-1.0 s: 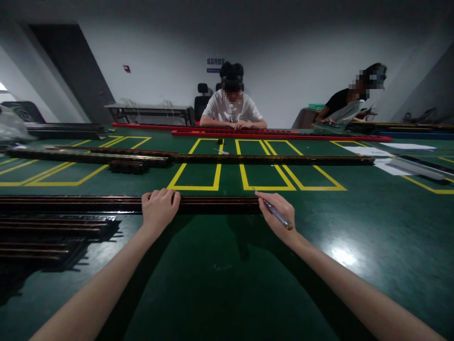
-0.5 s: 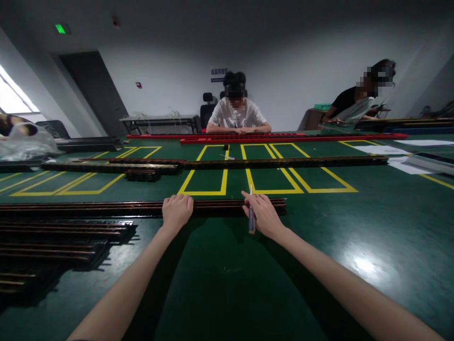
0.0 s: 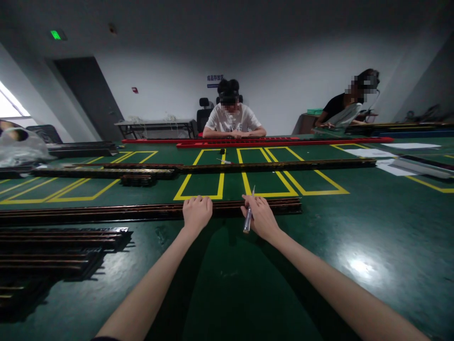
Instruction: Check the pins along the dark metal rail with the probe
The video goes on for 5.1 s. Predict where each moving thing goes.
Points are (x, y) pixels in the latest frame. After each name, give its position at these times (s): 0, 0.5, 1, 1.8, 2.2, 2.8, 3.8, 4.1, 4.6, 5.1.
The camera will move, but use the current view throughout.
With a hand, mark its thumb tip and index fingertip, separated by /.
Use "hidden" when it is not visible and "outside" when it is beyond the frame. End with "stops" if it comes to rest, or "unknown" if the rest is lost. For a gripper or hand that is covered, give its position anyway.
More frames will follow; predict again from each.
long dark metal rail: (135, 212) (166, 211) (168, 211) (169, 209) (193, 207) (226, 208) (221, 210) (219, 210) (220, 210) (263, 210)
pen-shaped probe: (249, 214) (251, 209) (255, 206) (254, 205) (254, 205) (253, 207) stops
left hand: (210, 199)/(208, 204) (237, 199)/(234, 205) (237, 201)/(237, 196) (176, 199)/(177, 206) (193, 198)/(193, 205) (234, 197)/(232, 205) (167, 201)/(168, 202) (167, 201)/(169, 202) (173, 202)/(173, 205) (194, 202)/(192, 206)
right hand: (243, 207)/(242, 202) (249, 201)/(249, 204) (252, 200)/(253, 203) (251, 201)/(251, 204) (254, 200)/(253, 203) (253, 199)/(252, 203) (251, 201)/(253, 204) stops

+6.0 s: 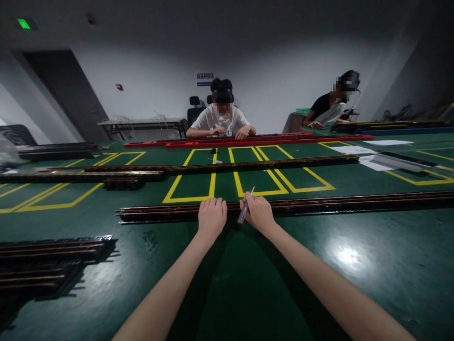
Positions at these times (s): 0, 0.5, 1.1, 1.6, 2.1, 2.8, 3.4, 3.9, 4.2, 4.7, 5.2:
long dark metal rail: (299, 207) (305, 206) (319, 206) (343, 204) (344, 206) (328, 201) (328, 202) (319, 202) (307, 205) stops
pen-shaped probe: (245, 209) (246, 209) (244, 209) (244, 209) (245, 210) (235, 208) (233, 208) (235, 208) (232, 191) (193, 174) (194, 184)
left hand: (225, 201)/(224, 203) (171, 201)/(175, 204) (186, 201)/(187, 208) (223, 199)/(220, 205) (224, 201)/(221, 207) (213, 203)/(213, 206) (211, 202)/(213, 205) (157, 202)/(167, 207) (163, 203)/(170, 207) stops
right hand: (242, 201)/(243, 205) (241, 201)/(243, 205) (240, 201)/(242, 205) (240, 201)/(242, 205) (241, 202)/(243, 205) (231, 201)/(234, 205) (230, 200)/(232, 204) (230, 201)/(232, 206) (225, 188)/(226, 188) (177, 175)/(181, 190) (180, 189)/(186, 192)

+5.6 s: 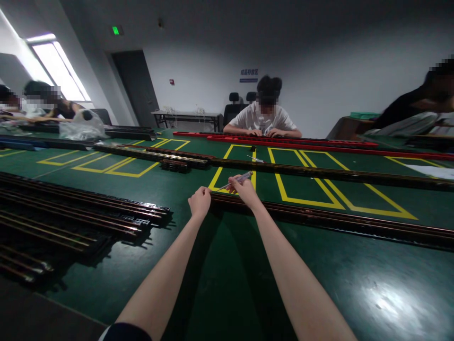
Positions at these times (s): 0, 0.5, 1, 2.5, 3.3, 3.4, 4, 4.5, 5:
pen-shaped probe: (238, 180) (237, 181) (238, 181) (239, 181) (241, 181) (241, 182) (247, 181) stops
right hand: (228, 178)/(228, 183) (226, 182)/(226, 185) (227, 179)/(227, 187) (228, 180)/(228, 186) (229, 182)/(229, 186) (231, 182)/(231, 185) (237, 181)/(236, 186) (239, 182)/(239, 186) (240, 181)/(241, 186)

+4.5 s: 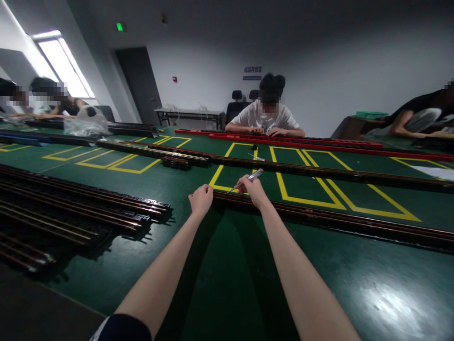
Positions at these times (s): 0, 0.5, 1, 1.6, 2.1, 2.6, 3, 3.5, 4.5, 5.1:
pen-shaped probe: (248, 179) (250, 178) (251, 179) (252, 179) (251, 179) (251, 179) (251, 179) (251, 180) (258, 181) (261, 179)
left hand: (210, 187)/(213, 191) (210, 187)/(214, 191) (210, 187)/(214, 191) (210, 187)/(214, 191) (210, 187)/(214, 191) (209, 186)/(213, 189) (221, 190)/(224, 195) stops
right hand: (240, 180)/(239, 184) (241, 179)/(241, 184) (242, 179)/(243, 184) (242, 179)/(243, 185) (242, 180)/(243, 184) (241, 179)/(242, 185) (241, 180)/(242, 185) (240, 181)/(241, 186) (247, 181)/(248, 185) (251, 181)/(253, 184)

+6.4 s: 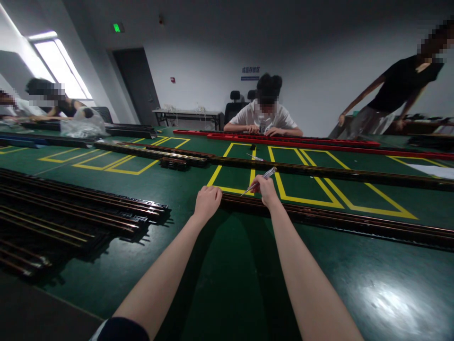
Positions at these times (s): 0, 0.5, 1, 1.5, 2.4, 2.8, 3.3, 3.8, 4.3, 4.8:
long dark metal rail: (385, 228) (384, 228) (384, 228) (383, 228) (379, 228) (375, 227) stops
pen-shaped probe: (261, 179) (260, 179) (260, 179) (260, 179) (250, 180) (246, 183) (250, 182) (253, 181) stops
left hand: (219, 189)/(222, 195) (219, 190)/(222, 195) (219, 190)/(222, 195) (231, 192)/(230, 194) (218, 189)/(220, 197) (213, 189)/(215, 196) (218, 190)/(218, 199) stops
right hand: (252, 179)/(254, 183) (251, 180)/(253, 184) (252, 180)/(252, 185) (251, 180)/(252, 184) (238, 182)/(241, 187) (235, 184)/(236, 188) (241, 182)/(242, 187) (244, 182)/(247, 187) stops

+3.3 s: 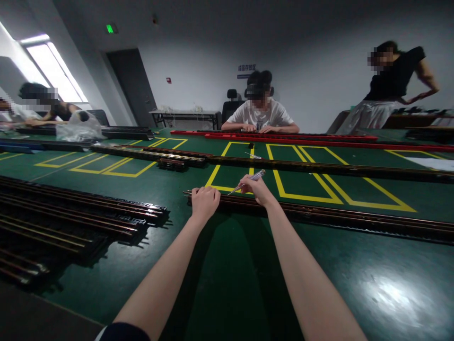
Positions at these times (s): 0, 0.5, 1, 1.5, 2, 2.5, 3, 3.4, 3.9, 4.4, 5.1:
pen-shaped probe: (248, 181) (252, 179) (253, 180) (254, 179) (253, 179) (256, 181) (258, 183) (261, 181) stops
right hand: (239, 181)/(241, 186) (243, 181)/(246, 186) (244, 180)/(247, 185) (244, 180)/(246, 185) (243, 179)/(246, 185) (243, 186)/(243, 190) (246, 185)/(246, 189) (250, 183)/(252, 187) (255, 181)/(258, 185) (253, 172)/(253, 185) (254, 183)/(256, 186)

